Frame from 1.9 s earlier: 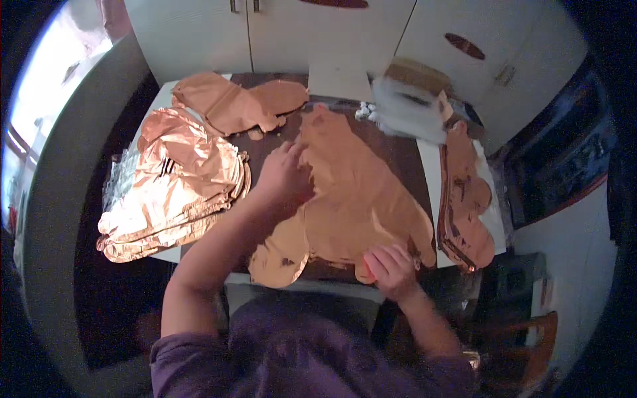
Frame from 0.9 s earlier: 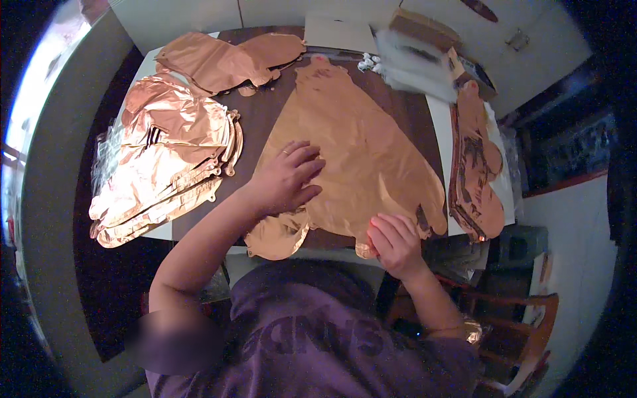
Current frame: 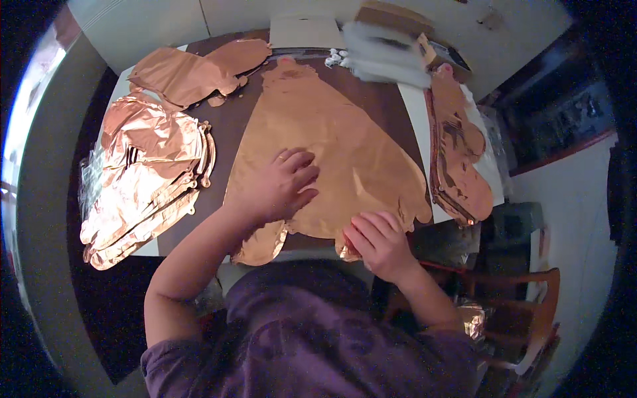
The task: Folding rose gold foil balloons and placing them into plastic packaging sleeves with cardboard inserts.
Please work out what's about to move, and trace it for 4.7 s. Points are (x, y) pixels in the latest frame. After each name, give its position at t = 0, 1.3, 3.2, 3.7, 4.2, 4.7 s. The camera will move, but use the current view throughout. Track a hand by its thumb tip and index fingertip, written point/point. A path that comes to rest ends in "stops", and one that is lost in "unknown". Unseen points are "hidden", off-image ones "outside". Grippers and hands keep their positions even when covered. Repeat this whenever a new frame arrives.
left hand: (311, 193)/(317, 170) (324, 188)/(333, 170) (337, 200)/(355, 173) (334, 197)/(350, 173) (325, 187)/(334, 146) (317, 191)/(309, 157)
right hand: (356, 245)/(353, 230) (393, 216)/(391, 220) (345, 220)/(346, 185) (358, 271)/(357, 232) (371, 157)/(372, 146) (349, 125)/(362, 114)

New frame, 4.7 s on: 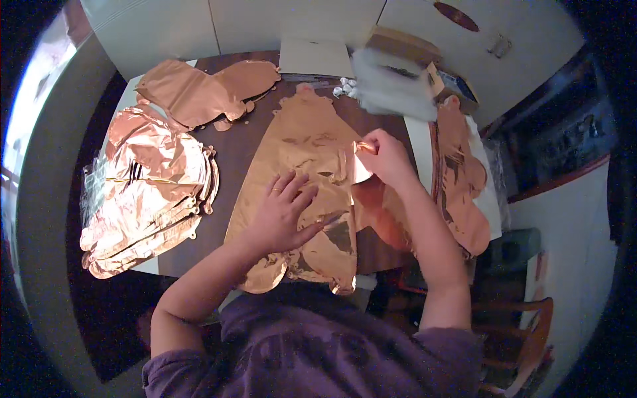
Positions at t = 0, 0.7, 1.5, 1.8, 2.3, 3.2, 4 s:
rose gold foil letter balloon set: (314, 189) (314, 187) (312, 185) (312, 183) (297, 192) stops
left hand: (318, 223)/(313, 189) (321, 225)/(317, 190) (321, 224)/(316, 188) (318, 224)/(314, 186) (259, 228)/(259, 189) (273, 166)/(265, 135) (270, 140)/(271, 128)
right hand: (354, 158)/(368, 147) (349, 137)/(363, 137) (352, 161)/(349, 143) (343, 171)/(338, 147) (330, 176)/(328, 149) (334, 176)/(330, 149) (338, 173)/(332, 147)

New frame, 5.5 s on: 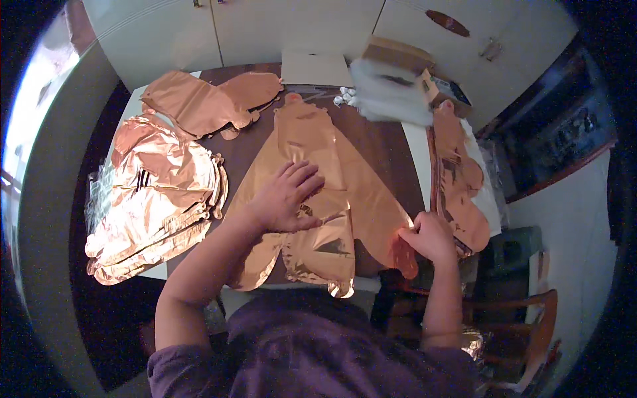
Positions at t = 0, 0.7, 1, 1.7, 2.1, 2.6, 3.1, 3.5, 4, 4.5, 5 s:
rose gold foil letter balloon set: (314, 194) (303, 196) (302, 196) (302, 198) (303, 196) (302, 197) (304, 193) (302, 196) (294, 200) (311, 198) (315, 194)
left hand: (316, 222)/(320, 178) (312, 217)/(317, 175) (312, 204)/(314, 168) (308, 204)/(317, 177) (304, 203)/(315, 177) (328, 174)/(336, 153) (332, 152)/(333, 134) (313, 135)/(313, 108) (227, 283)/(240, 295) (289, 218)/(285, 199) (327, 212)/(306, 173)
right hand: (401, 232)/(418, 228) (335, 201)/(338, 172) (322, 207)/(328, 172) (329, 229)/(332, 190) (323, 233)/(328, 189) (322, 232)/(328, 190) (320, 244)/(325, 199) (327, 238)/(321, 204) (332, 185)/(329, 157) (333, 186)/(331, 160) (303, 126)/(326, 109)

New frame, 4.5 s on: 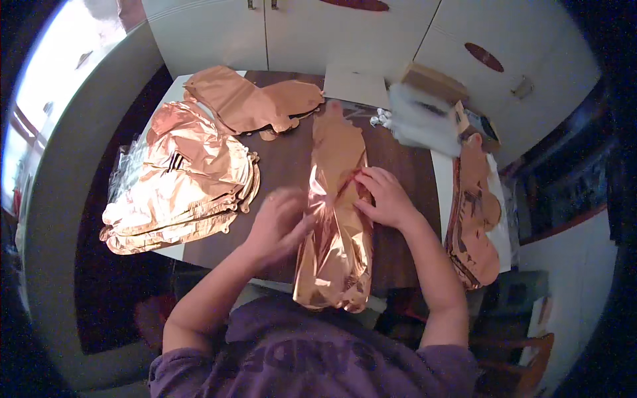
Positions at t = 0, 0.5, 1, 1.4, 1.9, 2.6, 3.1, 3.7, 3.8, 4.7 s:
left hand: (313, 224)/(312, 205) (349, 225)/(334, 185) (350, 222)/(334, 180) (352, 226)/(337, 184) (351, 220)/(335, 181) (343, 220)/(332, 184) (332, 208)/(333, 177) (330, 170)/(332, 143) (330, 162)/(331, 136) (350, 215)/(334, 175)
right hand: (358, 202)/(360, 176) (339, 140)/(362, 127) (318, 133)/(353, 119) (321, 133)/(354, 119) (352, 143)/(360, 134) (342, 205)/(351, 208) (309, 262)/(313, 243) (303, 283)/(308, 248) (302, 283)/(308, 247) (369, 99)/(371, 90)

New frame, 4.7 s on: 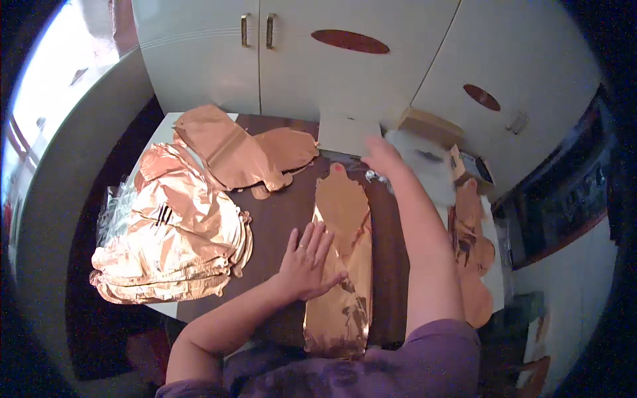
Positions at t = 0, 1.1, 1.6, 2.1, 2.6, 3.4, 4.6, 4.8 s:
rose gold foil letter balloon set: (340, 261) (341, 274) (335, 297) (332, 310) (332, 322) (335, 285) (345, 269) (349, 233)
FALL printed cardboard insert: (349, 134) (372, 219) (341, 258) (344, 270) (341, 283) (339, 277) (408, 198) (346, 298)
left hand: (344, 274)/(327, 233) (314, 258)/(305, 233) (308, 283)/(316, 259) (307, 295)/(313, 269) (309, 315)/(323, 290) (311, 305)/(318, 275) (341, 347)/(358, 309) (322, 379)/(342, 372)
right hand: (363, 148)/(365, 138) (377, 239)/(373, 234) (357, 351)/(361, 300) (360, 337)/(352, 324) (360, 341)/(354, 331) (358, 296)/(369, 281) (456, 211)/(454, 205) (391, 271)/(392, 268)

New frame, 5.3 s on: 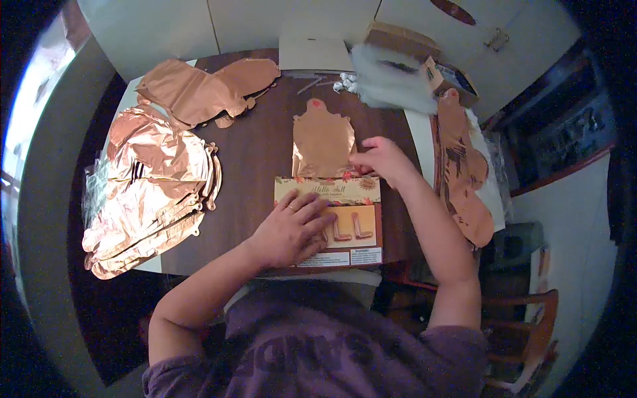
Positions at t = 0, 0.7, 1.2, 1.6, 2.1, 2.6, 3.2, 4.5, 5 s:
rose gold foil letter balloon set: (324, 149) (328, 212) (323, 221) (327, 226) (328, 229) (334, 254) (332, 214) (310, 220) (313, 216)
FALL printed cardboard insert: (328, 221) (329, 222) (328, 229) (331, 235) (333, 237) (337, 262) (337, 221) (318, 231) (318, 229)
left hand: (321, 245)/(333, 213) (302, 240)/(301, 222) (309, 247)/(318, 194) (301, 254)/(312, 204) (300, 254)/(312, 204) (304, 290)/(313, 239) (321, 260)/(320, 222) (273, 280)/(290, 258) (271, 276)/(283, 253)
right hand: (349, 160)/(359, 144) (359, 212)/(348, 199) (328, 220)/(335, 174) (350, 246)/(356, 199) (338, 233)/(353, 186) (351, 281)/(345, 264) (343, 243)/(335, 233) (326, 281)/(317, 239) (297, 303)/(290, 259)

